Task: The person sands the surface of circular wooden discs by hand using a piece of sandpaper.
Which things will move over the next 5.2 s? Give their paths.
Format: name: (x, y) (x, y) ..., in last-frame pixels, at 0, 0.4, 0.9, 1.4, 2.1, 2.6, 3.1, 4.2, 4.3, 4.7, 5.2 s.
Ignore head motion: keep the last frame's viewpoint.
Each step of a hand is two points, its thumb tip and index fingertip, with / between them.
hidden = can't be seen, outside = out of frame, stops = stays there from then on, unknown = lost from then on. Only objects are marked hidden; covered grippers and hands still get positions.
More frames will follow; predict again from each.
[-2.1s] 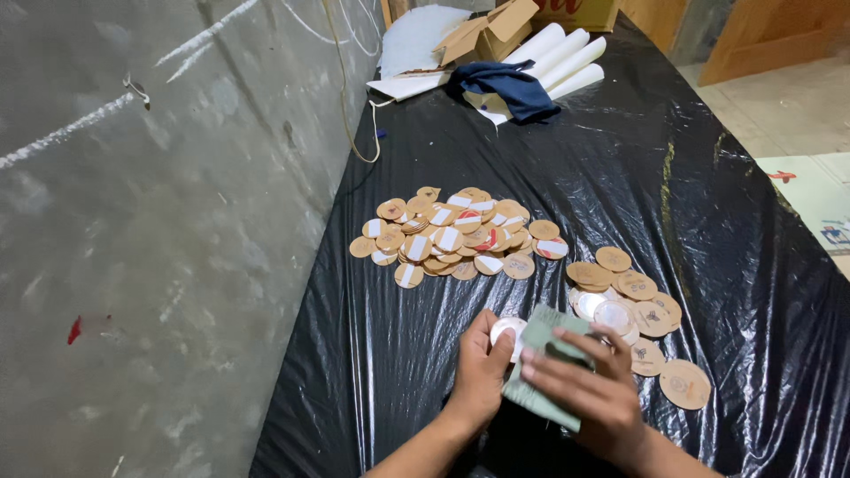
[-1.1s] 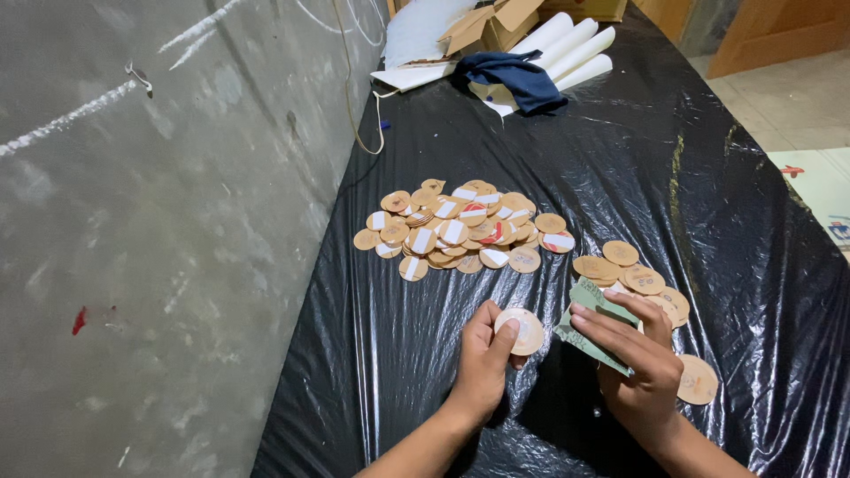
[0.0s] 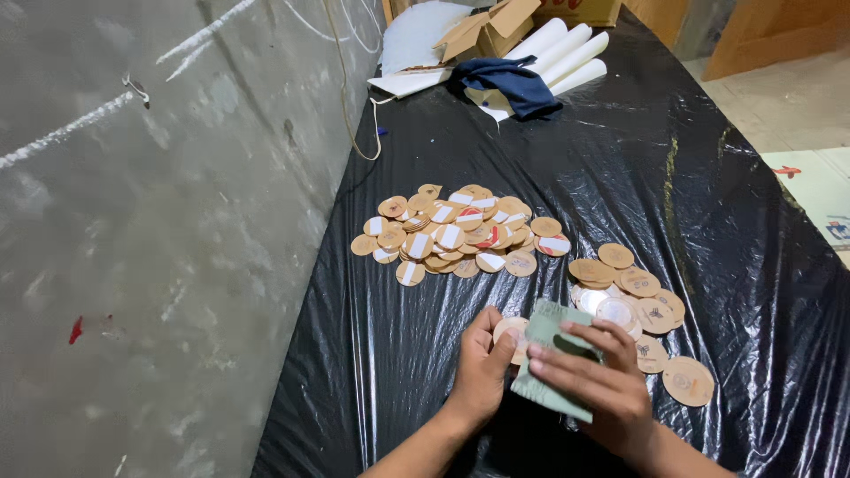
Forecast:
green sandpaper sheet: (556, 360) (559, 360) (567, 348) (557, 363) (562, 352) (559, 361) (554, 370) (558, 357) (560, 354) (570, 340) (557, 360)
right hand: (553, 396)/(533, 366) (547, 401)/(534, 366) (563, 379)/(544, 353) (553, 399)/(533, 368) (553, 392)/(538, 358) (546, 394)/(535, 367) (556, 406)/(529, 377) (558, 389)/(535, 363) (554, 400)/(536, 360) (557, 367)/(549, 339) (554, 400)/(532, 367)

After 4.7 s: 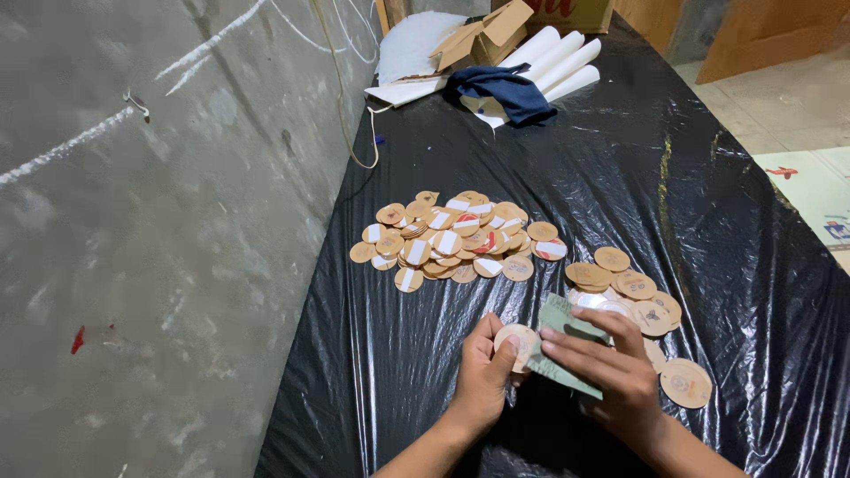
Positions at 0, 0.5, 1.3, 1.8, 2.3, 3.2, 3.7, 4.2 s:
green sandpaper sheet: (567, 345) (554, 365) (553, 368) (561, 356) (553, 371) (560, 357) (555, 369) (556, 366)
right hand: (554, 372)/(546, 344) (552, 405)/(530, 372) (558, 411)/(528, 377) (554, 389)/(537, 361) (556, 409)/(526, 381) (561, 417)/(536, 363) (552, 407)/(527, 375) (553, 404)/(530, 374)

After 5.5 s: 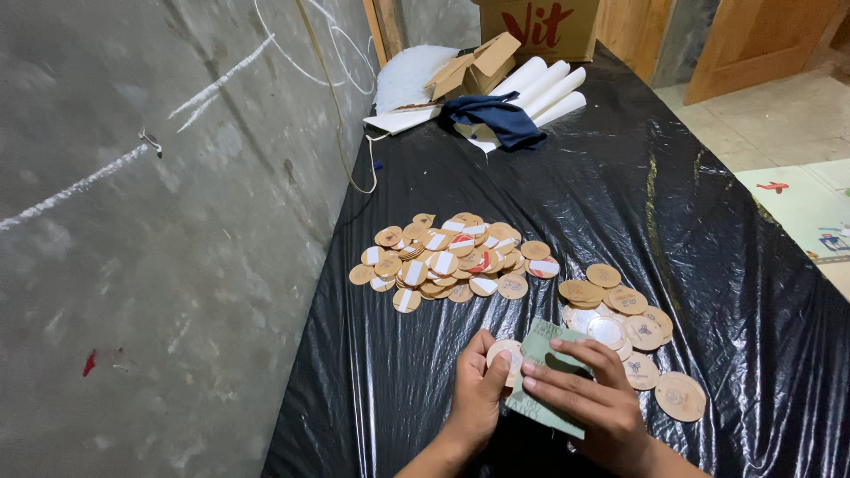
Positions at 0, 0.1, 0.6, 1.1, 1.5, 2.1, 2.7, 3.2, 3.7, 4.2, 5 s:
green sandpaper sheet: (549, 377) (547, 383) (547, 383) (552, 375) (550, 377) (548, 378) (540, 394) (577, 341) stops
left hand: (509, 351)/(498, 364) (508, 352)/(495, 366) (505, 350)/(493, 364) (507, 349)/(497, 363) (507, 350)/(496, 364) (505, 349)/(494, 363) (505, 353)/(496, 365) (497, 343)/(489, 358) (516, 352)/(494, 339) (526, 368)/(506, 335) (519, 354)/(513, 347)
right hand: (554, 417)/(527, 385) (549, 438)/(521, 392) (554, 440)/(520, 393) (552, 425)/(529, 382) (555, 418)/(528, 386) (549, 423)/(523, 386) (543, 444)/(514, 404) (561, 361)/(557, 334) (568, 352)/(560, 332) (568, 357)/(555, 337) (570, 364)/(554, 339)

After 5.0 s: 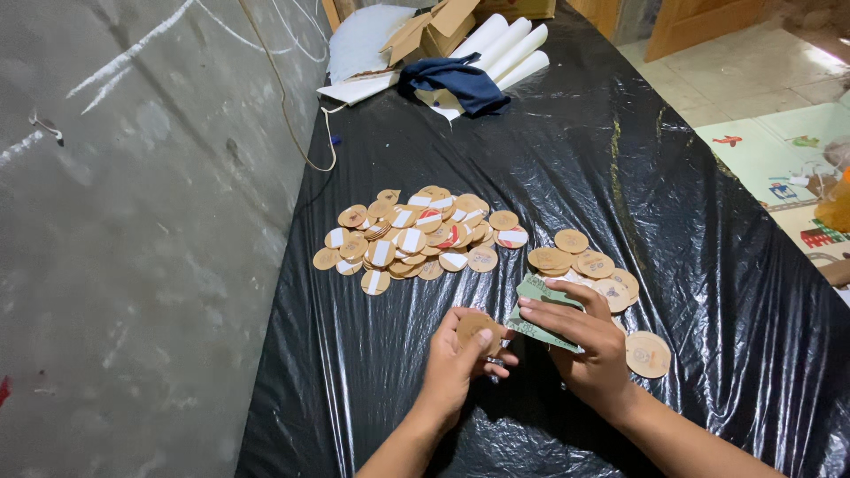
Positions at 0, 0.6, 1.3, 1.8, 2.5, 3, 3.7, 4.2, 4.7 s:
green sandpaper sheet: (545, 313) (520, 347) (516, 346) (513, 345) (517, 339) (514, 352) (514, 350) (520, 341) (515, 350)
right hand: (540, 338)/(524, 313) (528, 388)/(499, 353) (518, 377)/(494, 356) (512, 376)/(489, 357) (514, 368)/(494, 347) (516, 394)/(488, 365) (515, 390)/(488, 363) (517, 392)/(495, 351) (515, 397)/(492, 361)

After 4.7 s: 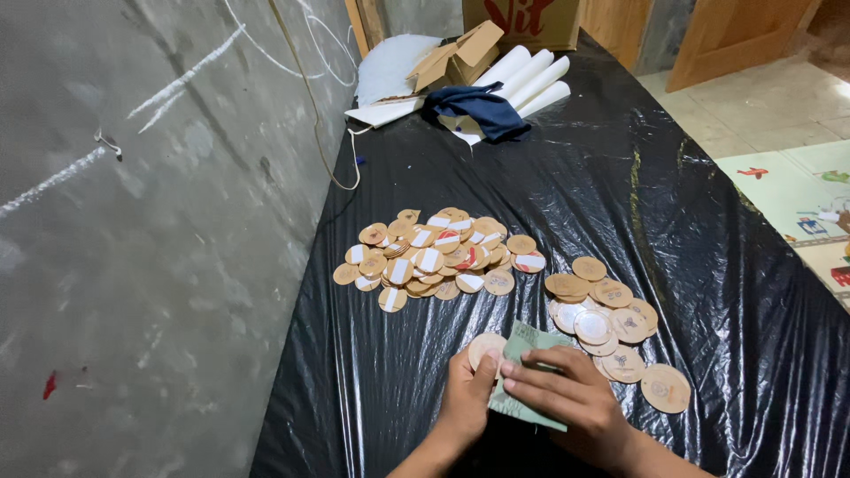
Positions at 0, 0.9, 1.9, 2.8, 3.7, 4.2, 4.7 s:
green sandpaper sheet: (531, 374) (536, 360) (537, 366) (524, 383) (524, 381) (548, 371) (538, 377)
left hand: (494, 352)/(508, 359) (495, 354)/(509, 355) (491, 356)/(502, 366) (488, 353)/(498, 378) (483, 352)/(489, 359) (496, 352)/(506, 379) (494, 352)/(498, 394)
right hand: (530, 422)/(507, 384) (533, 397)/(514, 367) (537, 409)/(513, 373) (521, 431)/(500, 397) (523, 413)/(502, 390) (535, 404)/(525, 372) (539, 438)/(508, 391)

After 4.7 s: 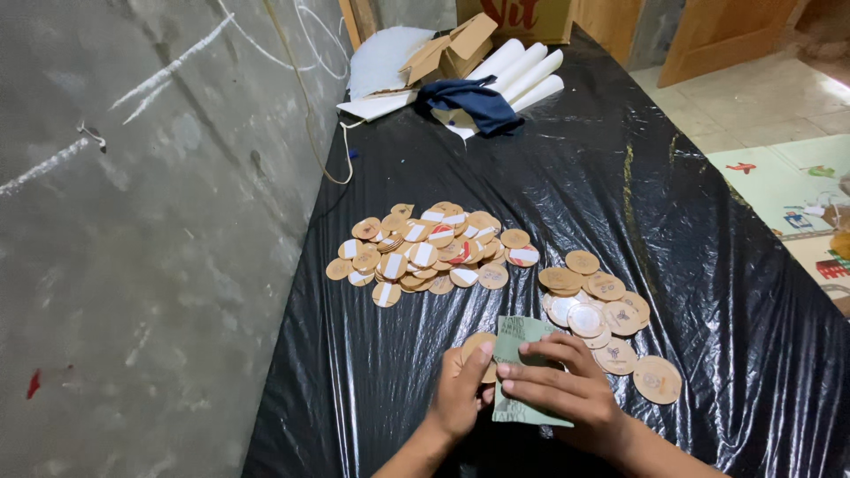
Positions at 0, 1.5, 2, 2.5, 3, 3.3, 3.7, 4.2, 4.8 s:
round wooden disc: (481, 356) (491, 369) (493, 362) (487, 374) (487, 371) (490, 367) (485, 374) stops
green sandpaper sheet: (534, 370) (535, 376) (531, 401) (523, 406) (524, 409) (533, 399) (519, 398) (518, 406) (519, 395)
left hand: (489, 346)/(493, 387) (499, 355)/(505, 388) (504, 353)/(512, 373) (494, 348)/(505, 372) (491, 346)/(489, 379) (489, 341)/(498, 375) (490, 345)/(485, 377) (488, 342)/(496, 372) (489, 341)/(492, 367)
right hand: (535, 430)/(504, 385) (541, 433)/(511, 388) (513, 422)/(503, 401) (521, 421)/(499, 403) (518, 414)/(501, 402) (536, 404)/(506, 389) (517, 404)/(498, 385) (508, 416)/(494, 401) (520, 407)/(495, 387)

